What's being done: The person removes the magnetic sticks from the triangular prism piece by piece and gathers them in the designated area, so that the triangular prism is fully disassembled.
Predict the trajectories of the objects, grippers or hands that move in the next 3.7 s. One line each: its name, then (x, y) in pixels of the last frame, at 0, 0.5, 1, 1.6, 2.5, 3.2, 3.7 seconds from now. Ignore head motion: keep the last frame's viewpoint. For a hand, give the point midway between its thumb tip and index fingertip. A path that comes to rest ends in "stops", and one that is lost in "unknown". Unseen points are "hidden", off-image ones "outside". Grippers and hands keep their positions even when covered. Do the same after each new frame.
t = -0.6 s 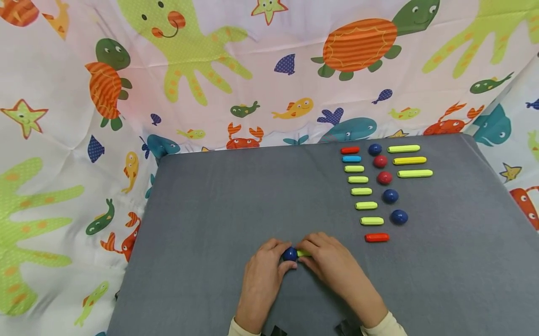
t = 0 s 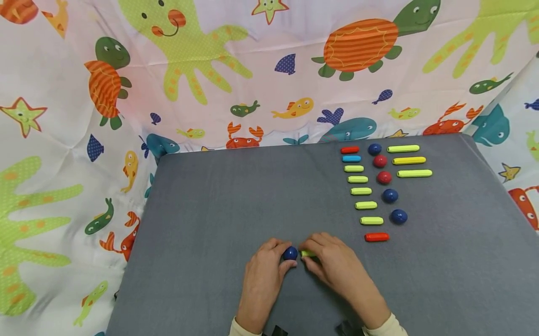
short lime-green magnetic stick: (311, 253) (362, 259) (383, 259) stops
dark blue magnetic ball: (290, 254) (291, 253) (294, 253) (293, 251) (293, 252) (341, 240) (378, 231)
left hand: (296, 254) (299, 253) (300, 252) (299, 246) (285, 251) (288, 251) (290, 252)
right hand: (304, 253) (352, 260) (373, 260) (354, 250) (293, 254) (303, 254) (367, 234)

